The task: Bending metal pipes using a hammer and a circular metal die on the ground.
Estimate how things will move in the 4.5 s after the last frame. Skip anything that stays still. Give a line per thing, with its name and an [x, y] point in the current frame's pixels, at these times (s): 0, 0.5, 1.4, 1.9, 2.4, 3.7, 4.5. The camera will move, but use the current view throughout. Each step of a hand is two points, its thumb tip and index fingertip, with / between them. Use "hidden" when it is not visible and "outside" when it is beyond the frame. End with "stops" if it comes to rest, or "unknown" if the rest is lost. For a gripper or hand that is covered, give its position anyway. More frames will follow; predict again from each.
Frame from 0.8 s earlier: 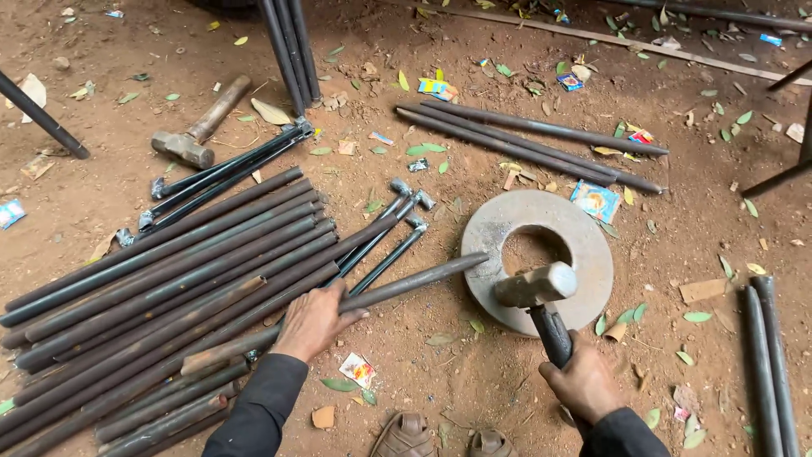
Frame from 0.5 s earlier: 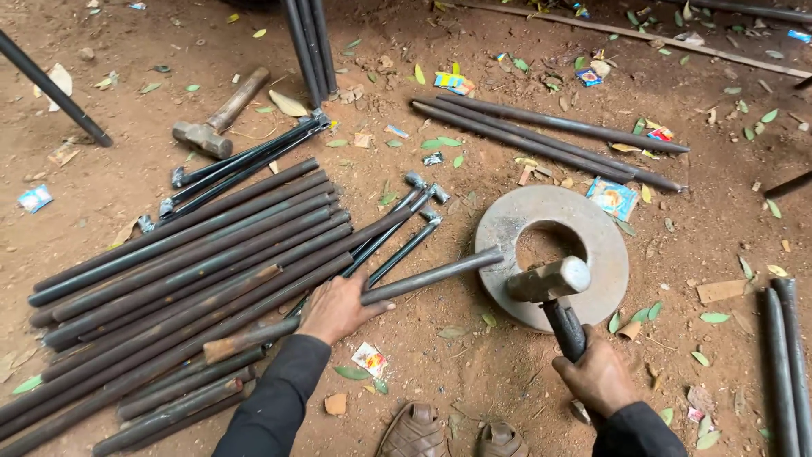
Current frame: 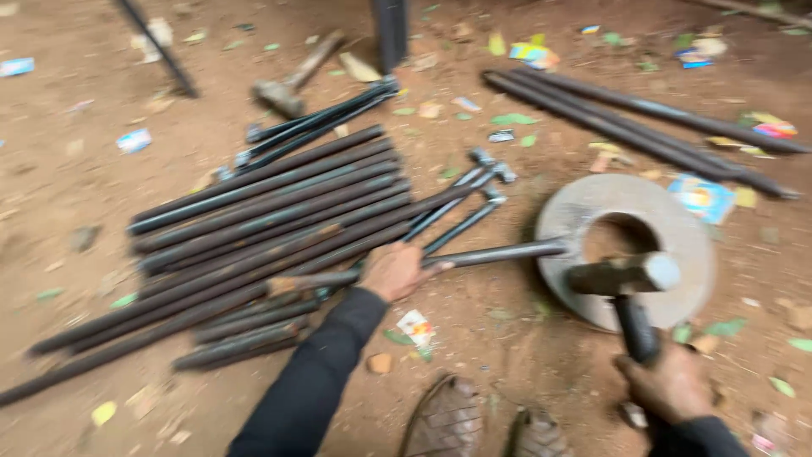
dark metal pipe with a rusty end: [421, 265] [433, 260] [418, 263] [406, 266] [435, 295] [424, 303] [631, 273]
sledgehammer with a black handle: [631, 310] [635, 299] [651, 233] [624, 287] [634, 313] [626, 319] [697, 266]
left hand: [449, 268]/[409, 270] [455, 262]/[417, 271] [464, 265]/[422, 268] [447, 275]/[409, 274] [434, 308]/[424, 280] [432, 313]/[419, 292] [600, 278]/[610, 237]
right hand: [618, 361]/[651, 341] [626, 354]/[646, 345] [632, 280]/[647, 268] [606, 327]/[611, 318] [612, 355]/[617, 353] [618, 342]/[637, 339] [626, 307]/[642, 260]

